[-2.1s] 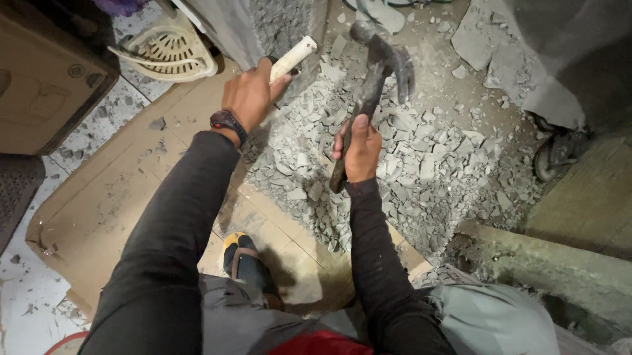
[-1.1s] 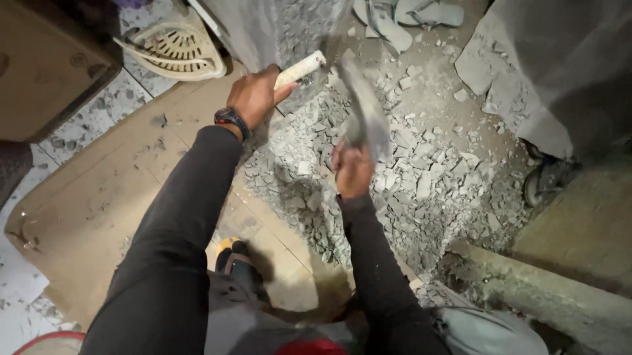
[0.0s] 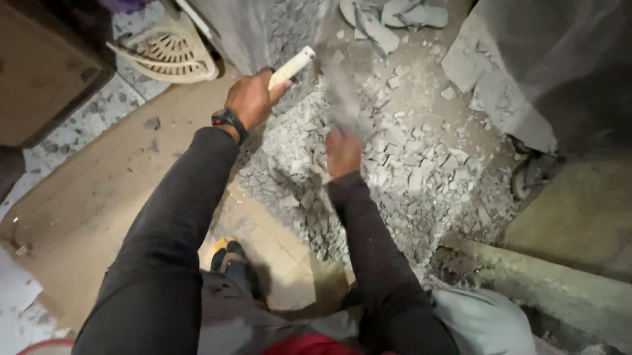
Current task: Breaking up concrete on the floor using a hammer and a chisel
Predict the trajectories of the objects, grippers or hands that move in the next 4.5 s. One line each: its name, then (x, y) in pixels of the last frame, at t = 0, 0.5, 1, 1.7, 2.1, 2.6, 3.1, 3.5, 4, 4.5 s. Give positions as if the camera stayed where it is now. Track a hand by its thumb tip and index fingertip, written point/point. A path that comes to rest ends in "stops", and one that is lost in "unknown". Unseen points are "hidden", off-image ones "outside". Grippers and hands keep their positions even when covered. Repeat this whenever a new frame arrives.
claw hammer with dark handle: (342, 108) (349, 128) (325, 188) (318, 184) (334, 183) (340, 145) (336, 171) (317, 150) (304, 129) (313, 163)
chisel with white handle: (288, 69) (286, 90) (274, 132) (284, 103) (277, 82) stops
left hand: (285, 85)/(270, 87) (280, 113)/(274, 105) (268, 144)/(250, 139) (269, 124)/(259, 108) (266, 97)/(254, 85) (278, 96)/(257, 91) (279, 97)/(258, 98) (280, 96)/(262, 100) (273, 102)/(260, 101) (283, 94)/(261, 97)
right hand: (334, 128)/(331, 134) (331, 137)/(329, 148) (327, 175)/(316, 185) (308, 177)/(310, 186) (328, 179)/(327, 194) (339, 159)/(325, 168) (322, 158)/(329, 154) (329, 146)/(330, 155) (310, 144)/(318, 162) (318, 179)/(318, 166)

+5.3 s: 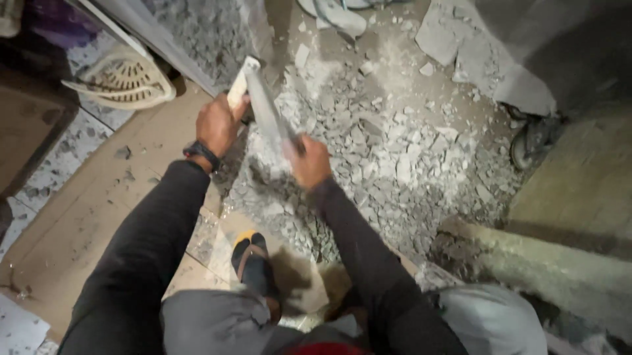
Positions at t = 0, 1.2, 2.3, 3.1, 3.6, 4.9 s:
claw hammer with dark handle: (280, 130) (323, 169) (311, 117) (332, 122) (325, 124) (320, 162)
chisel with white handle: (239, 86) (252, 82) (244, 82) (252, 89) (247, 87) (271, 166)
left hand: (248, 98)/(231, 110) (256, 99)/(242, 109) (252, 99)/(243, 114) (257, 109)/(245, 113) (258, 103)/(241, 112) (269, 180)/(254, 177)
right hand: (280, 143)/(294, 154) (315, 176)/(317, 187) (327, 126)/(296, 163) (338, 123)/(323, 153) (327, 159)/(308, 167) (311, 159)/(315, 179)

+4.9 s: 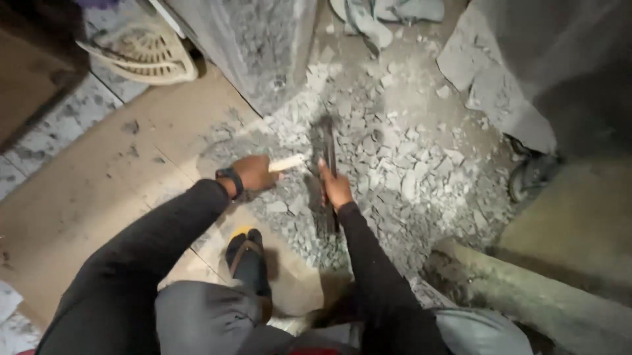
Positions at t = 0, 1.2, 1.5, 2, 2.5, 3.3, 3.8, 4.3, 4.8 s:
claw hammer with dark handle: (330, 168) (352, 158) (310, 123) (337, 145) (323, 185) (318, 182) (319, 183) (341, 154) (318, 145)
chisel with white handle: (282, 164) (266, 86) (267, 91) (272, 111) (259, 210) (278, 126) (284, 109) stops
left hand: (279, 177)/(264, 172) (269, 105)/(253, 115) (271, 107)/(256, 116) (273, 127)/(262, 126) (247, 225)/(243, 209) (273, 141)/(268, 136) (277, 126)/(267, 125) stops
right hand: (322, 163)/(322, 184) (357, 186)/(325, 163) (318, 139)/(314, 165) (323, 149)/(323, 167) (316, 198)/(323, 200) (317, 201)/(325, 198) (317, 202)/(323, 199) (336, 161)/(313, 176) (321, 148)/(310, 181)

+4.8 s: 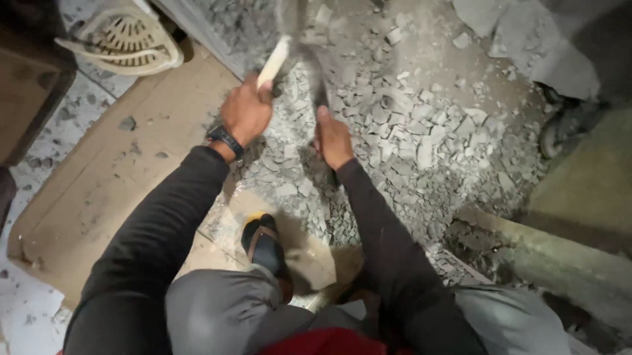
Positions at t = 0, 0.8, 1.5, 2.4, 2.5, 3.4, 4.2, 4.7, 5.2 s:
claw hammer with dark handle: (320, 104) (344, 159) (343, 159) (347, 166) (330, 158) (296, 130) (371, 152) (377, 159) (373, 163)
chisel with white handle: (273, 64) (279, 136) (259, 111) (285, 106) (261, 100) (236, 113) (276, 108) (289, 110) (330, 127)
left hand: (267, 84)/(260, 91) (269, 155)/(261, 144) (253, 131)/(242, 118) (286, 117)/(278, 122) (257, 108)/(250, 117) (236, 126)/(228, 131) (281, 127)/(268, 126) (291, 124)/(275, 124) (323, 133)/(316, 143)
right hand: (324, 108)/(316, 146) (330, 162)/(333, 176) (329, 163)/(333, 178) (340, 173)/(345, 185) (329, 166)/(335, 166) (301, 138)/(308, 123) (366, 157)/(362, 169) (373, 164)/(368, 174) (369, 165)/(366, 175)

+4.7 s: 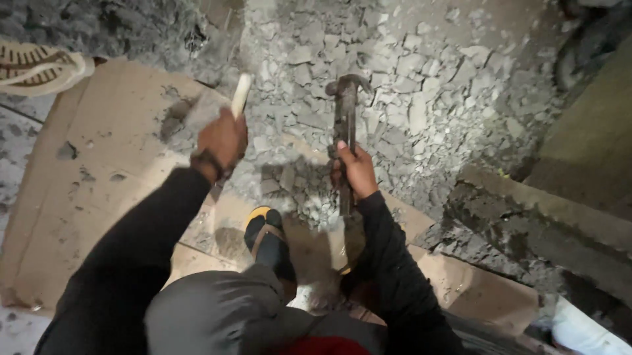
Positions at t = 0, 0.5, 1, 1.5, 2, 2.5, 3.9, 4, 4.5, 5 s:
claw hammer with dark handle: (346, 136) (342, 141) (244, 129) (303, 89) (307, 51) (261, 110) (309, 136) (309, 138) (289, 154) (287, 162)
chisel with white handle: (239, 98) (285, 111) (183, 119) (178, 120) (195, 131) (193, 112) (227, 91) (227, 95) (233, 89) (229, 104)
left hand: (245, 114)/(229, 117) (276, 120)/(274, 131) (195, 134)/(182, 137) (188, 141)/(184, 140) (199, 147)/(197, 151) (199, 132)/(197, 134) (226, 115)/(213, 111) (227, 112)/(213, 113) (235, 109)/(221, 119) (225, 124)/(211, 121)
right hand: (341, 143)/(339, 155) (337, 145)/(338, 156) (260, 150)/(254, 121) (303, 106)/(318, 87) (316, 76)/(324, 60) (272, 122)/(280, 105) (292, 152)/(296, 159) (293, 148)/(296, 159) (286, 154)/(276, 174) (276, 166)/(275, 176)

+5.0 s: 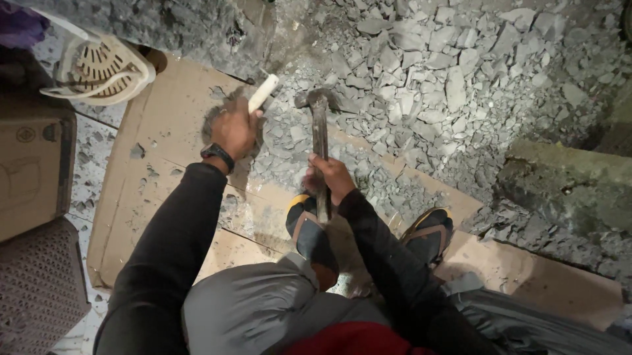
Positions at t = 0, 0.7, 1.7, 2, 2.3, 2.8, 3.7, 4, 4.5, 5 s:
claw hammer with dark handle: (320, 148) (309, 142) (304, 135) (309, 148) (311, 153) (326, 135) (352, 109) (328, 108) (321, 113) (350, 131)
chisel with white handle: (261, 95) (251, 83) (249, 79) (248, 92) (268, 86) (264, 77) (265, 77) (263, 77) (265, 89) (264, 85)
left hand: (259, 114)/(246, 113) (249, 96)/(231, 106) (242, 96)/(229, 109) (242, 114)/(231, 116) (268, 108)/(252, 101) (266, 95)/(250, 104) (266, 92)/(254, 108) (262, 96)/(253, 111) (265, 109)/(250, 117) (263, 101)/(246, 118)
right hand: (310, 153)/(309, 163) (289, 146)/(293, 155) (277, 145)/(278, 149) (295, 166)/(296, 172) (297, 167)/(302, 175) (321, 136)/(316, 159) (344, 118)/(313, 129) (333, 106)/(311, 137) (310, 123)/(310, 141) (333, 144)/(337, 147)

